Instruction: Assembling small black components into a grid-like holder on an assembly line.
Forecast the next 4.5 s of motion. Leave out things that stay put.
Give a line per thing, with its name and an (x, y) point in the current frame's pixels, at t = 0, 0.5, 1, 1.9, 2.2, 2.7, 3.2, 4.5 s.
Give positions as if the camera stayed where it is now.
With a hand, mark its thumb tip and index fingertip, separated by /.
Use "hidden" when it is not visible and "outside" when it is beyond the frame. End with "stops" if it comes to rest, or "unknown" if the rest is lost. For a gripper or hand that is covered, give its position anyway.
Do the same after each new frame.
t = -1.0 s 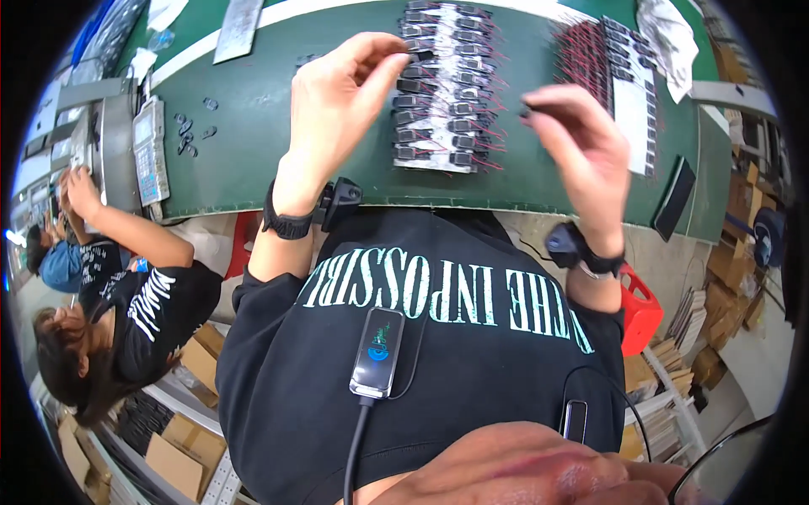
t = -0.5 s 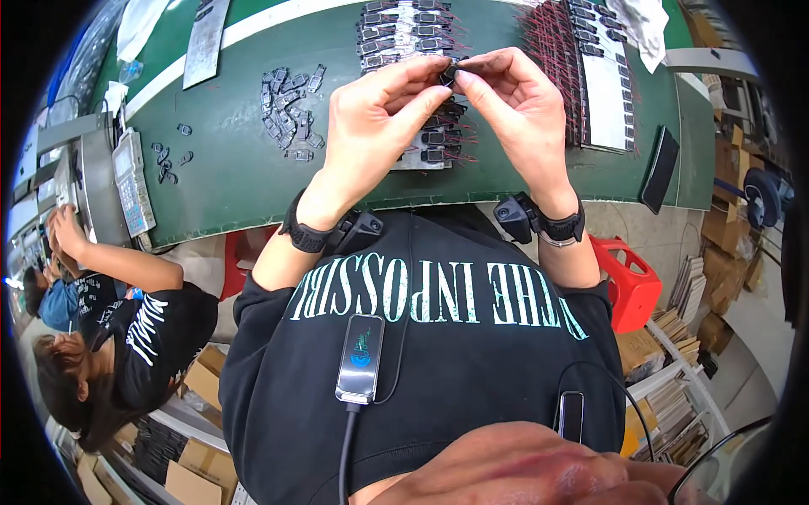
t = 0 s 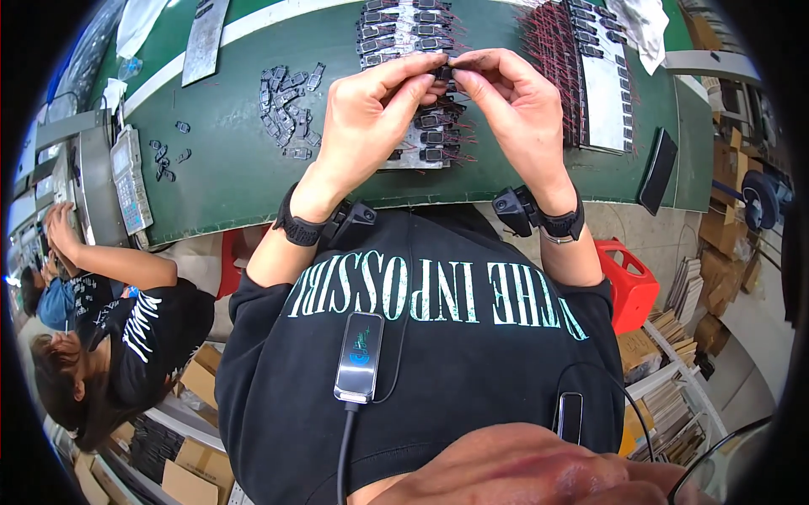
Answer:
small black wired component: (446, 72) (445, 77) (449, 78) (449, 79) (466, 104) (614, 48) (614, 47) hidden
small black plastic cover: (442, 73) (443, 78) (447, 79) (446, 79) (465, 104) (614, 48) (614, 47) hidden
left hand: (425, 81)/(437, 57) (427, 84)/(438, 63) (430, 84)/(438, 64) (438, 89)/(436, 76) (456, 112)/(458, 86) (441, 109)/(451, 89) (398, 89)/(411, 73) (310, 89)/(304, 80)
right hand: (463, 79)/(458, 63) (464, 79)/(458, 64) (466, 77)/(457, 64) (463, 90)/(465, 74) (489, 102)/(494, 85) (622, 52)/(620, 45) (633, 67)/(633, 59) (621, 61)/(622, 52)

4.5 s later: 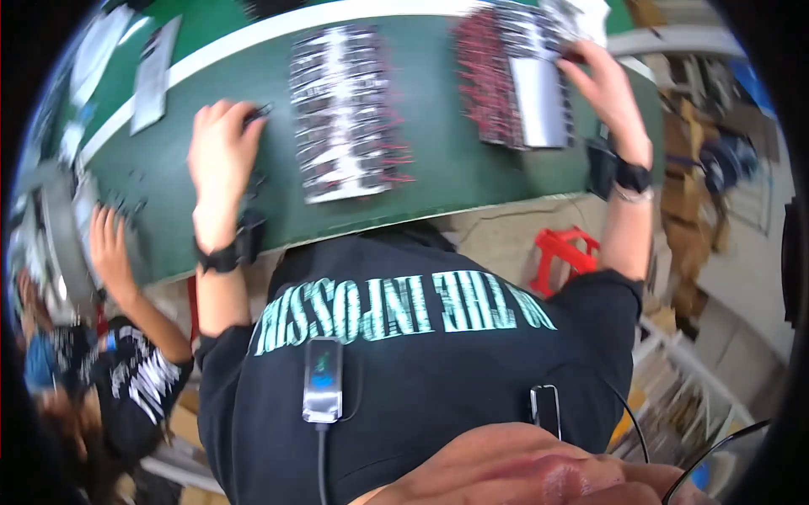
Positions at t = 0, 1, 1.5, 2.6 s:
small black wired component: (568, 54) (396, 104) (391, 112) (406, 101)
small black plastic cover: (259, 112) (384, 105) (386, 111) (404, 101)
left hand: (257, 122)/(251, 113) (384, 120)/(391, 87) (386, 121)/(389, 94) (396, 109)/(395, 91)
right hand: (564, 61)/(566, 52) (414, 108)/(409, 93) (409, 108)/(399, 98) (409, 112)/(411, 93)

